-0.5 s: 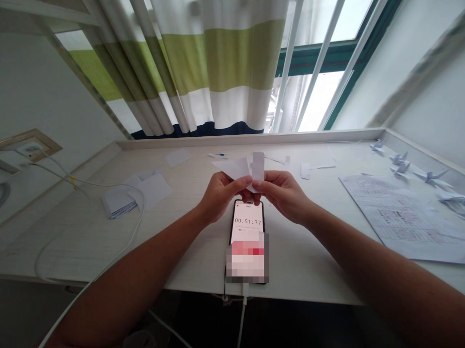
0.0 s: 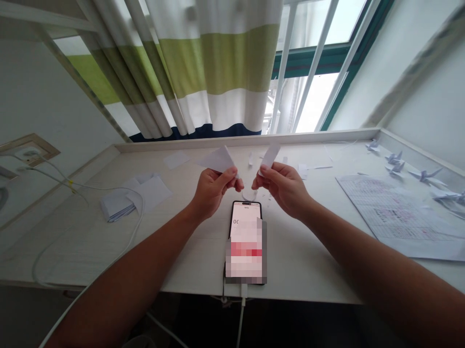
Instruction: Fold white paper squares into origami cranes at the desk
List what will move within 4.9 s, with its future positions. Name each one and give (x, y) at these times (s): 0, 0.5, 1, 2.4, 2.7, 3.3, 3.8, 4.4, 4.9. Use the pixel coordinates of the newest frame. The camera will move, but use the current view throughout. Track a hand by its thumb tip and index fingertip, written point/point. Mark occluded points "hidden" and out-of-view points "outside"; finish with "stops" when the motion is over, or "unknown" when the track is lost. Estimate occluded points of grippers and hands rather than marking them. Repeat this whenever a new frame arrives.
white origami paper square: (219, 160) (242, 177) (249, 169) (244, 170) (247, 168) (247, 181) (247, 188) (251, 174) (261, 189)
left hand: (242, 167)/(234, 184) (257, 194)/(255, 196) (255, 185)/(250, 195) (242, 167)/(242, 167) (243, 167)/(242, 168) (245, 176)/(244, 167) (249, 176)/(245, 180) (253, 184)/(250, 187) (256, 194)/(252, 199)
right hand: (258, 166)/(259, 177) (261, 159)/(258, 177) (256, 167)/(255, 179) (254, 170)/(255, 175) (257, 170)/(255, 168) (254, 173)/(261, 171) (248, 183)/(250, 182) (252, 172)/(256, 175) (253, 174)/(255, 176)

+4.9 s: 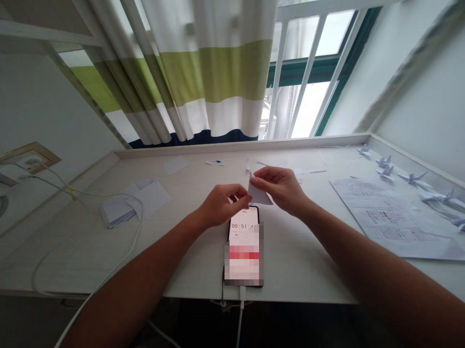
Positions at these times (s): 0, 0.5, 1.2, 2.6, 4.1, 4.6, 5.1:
white origami paper square: (258, 194) (258, 196) (258, 196) (245, 184) (244, 180) (239, 187) (238, 186)
left hand: (253, 198)/(250, 203) (253, 202)/(252, 206) (252, 203)/(251, 205) (252, 189)/(243, 198) (247, 181)/(247, 187) (241, 175)/(242, 180) (231, 166)/(240, 177)
right hand: (250, 180)/(251, 181) (251, 179)/(250, 180) (251, 176)/(249, 181) (244, 183)/(247, 193) (247, 182)/(250, 192) (242, 190)/(248, 199) (248, 187)/(251, 193)

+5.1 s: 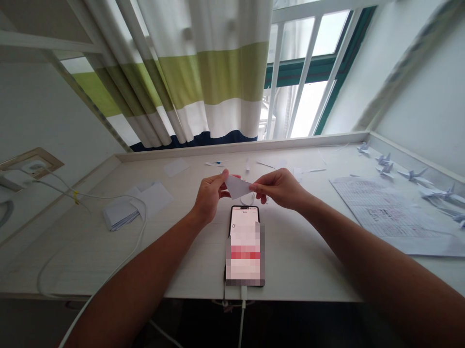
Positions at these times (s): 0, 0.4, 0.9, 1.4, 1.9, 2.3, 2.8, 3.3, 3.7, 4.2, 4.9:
white origami paper square: (238, 187) (242, 191) (242, 191) (242, 191) (237, 181) (238, 182) (246, 187) (248, 185) (246, 177) (245, 172) (243, 176)
left hand: (231, 167)/(240, 178) (239, 175)/(247, 179) (240, 178)/(242, 178) (236, 174)/(241, 176) (222, 165)/(226, 169) (229, 167)/(233, 172) (237, 173)/(242, 176) (241, 175)/(245, 177) (239, 177)/(244, 174) (241, 181)/(236, 162) (244, 183)/(241, 167)
right hand: (247, 188)/(251, 194) (245, 190)/(243, 195) (244, 189)/(244, 193) (245, 189)/(243, 193) (251, 180)/(251, 185) (251, 180)/(252, 187) (255, 176)/(252, 176) (252, 174)/(257, 183) (259, 165)/(252, 176) (254, 172)/(255, 165) (252, 176)/(248, 169)

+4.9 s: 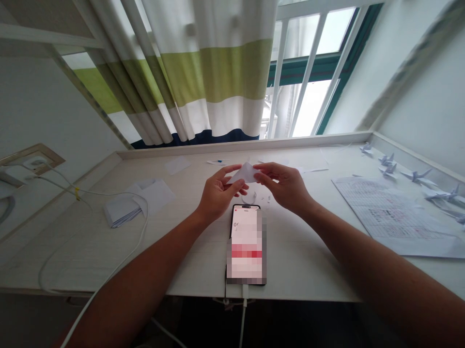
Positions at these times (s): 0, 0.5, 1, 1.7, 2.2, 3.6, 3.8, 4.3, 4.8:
white origami paper square: (246, 174) (249, 174) (248, 178) (247, 176) (247, 180) (249, 191) (248, 193) (248, 191) (248, 186)
left hand: (247, 181)/(243, 165) (245, 179)/(238, 176) (244, 174)/(233, 178) (244, 178)/(239, 169) (242, 177)/(238, 176) (251, 189)/(248, 184) (251, 187)/(248, 186) (249, 184)/(245, 187) (242, 177)/(239, 183)
right hand: (254, 175)/(250, 168) (253, 180)/(254, 169) (251, 181)/(253, 160) (254, 178)/(258, 160) (254, 176)/(255, 175) (248, 184)/(247, 186) (248, 185)/(247, 187) (249, 186)/(252, 191) (251, 178)/(256, 188)

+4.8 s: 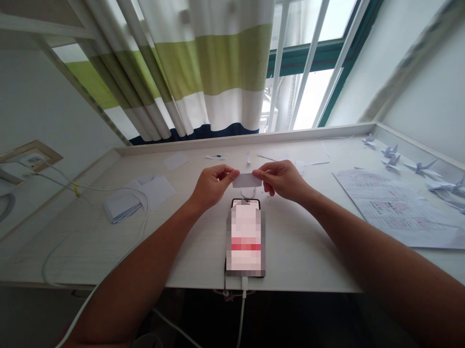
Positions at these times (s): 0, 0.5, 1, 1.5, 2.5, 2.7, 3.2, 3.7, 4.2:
white origami paper square: (247, 180) (247, 180) (250, 179) (248, 167) (245, 172) (245, 175) (246, 185) (246, 187) (246, 189)
left hand: (241, 171)/(238, 177) (242, 177)/(241, 180) (246, 173)/(246, 162) (242, 172)/(239, 163) (241, 173)/(240, 170) (244, 176)/(242, 172) (249, 181)/(246, 179) (250, 182)/(247, 183) (251, 189)/(246, 184)
right hand: (250, 172)/(255, 182) (250, 172)/(249, 174) (254, 173)/(251, 159) (254, 168)/(252, 160) (251, 171)/(251, 171) (251, 172)/(250, 173) (246, 179)/(247, 181) (245, 182)/(246, 184) (244, 184)/(245, 186)

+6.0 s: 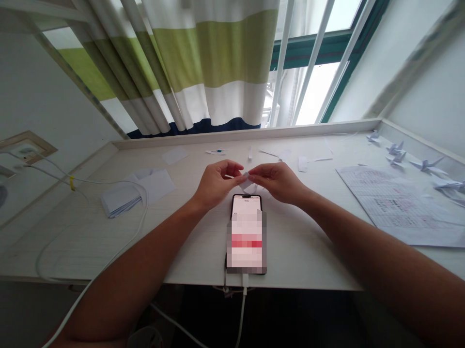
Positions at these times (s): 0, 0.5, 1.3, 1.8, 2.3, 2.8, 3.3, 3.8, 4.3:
white origami paper square: (246, 181) (249, 184) (252, 175) (246, 168) (232, 162) (226, 160) (227, 164) stops
left hand: (252, 178)/(245, 169) (256, 184)/(249, 186) (258, 179)/(253, 184) (252, 173)/(248, 177) (238, 163)/(233, 170) (228, 161)/(223, 168) (228, 157)/(231, 168) (232, 162)/(227, 171) (233, 163)/(226, 171)
right hand: (246, 179)/(244, 179) (247, 176)/(248, 181) (251, 166)/(254, 174) (247, 159)/(251, 166) (225, 158)/(231, 164) (237, 158)/(228, 153) (236, 165)/(228, 165) (237, 164)/(228, 164) (237, 168)/(228, 171)

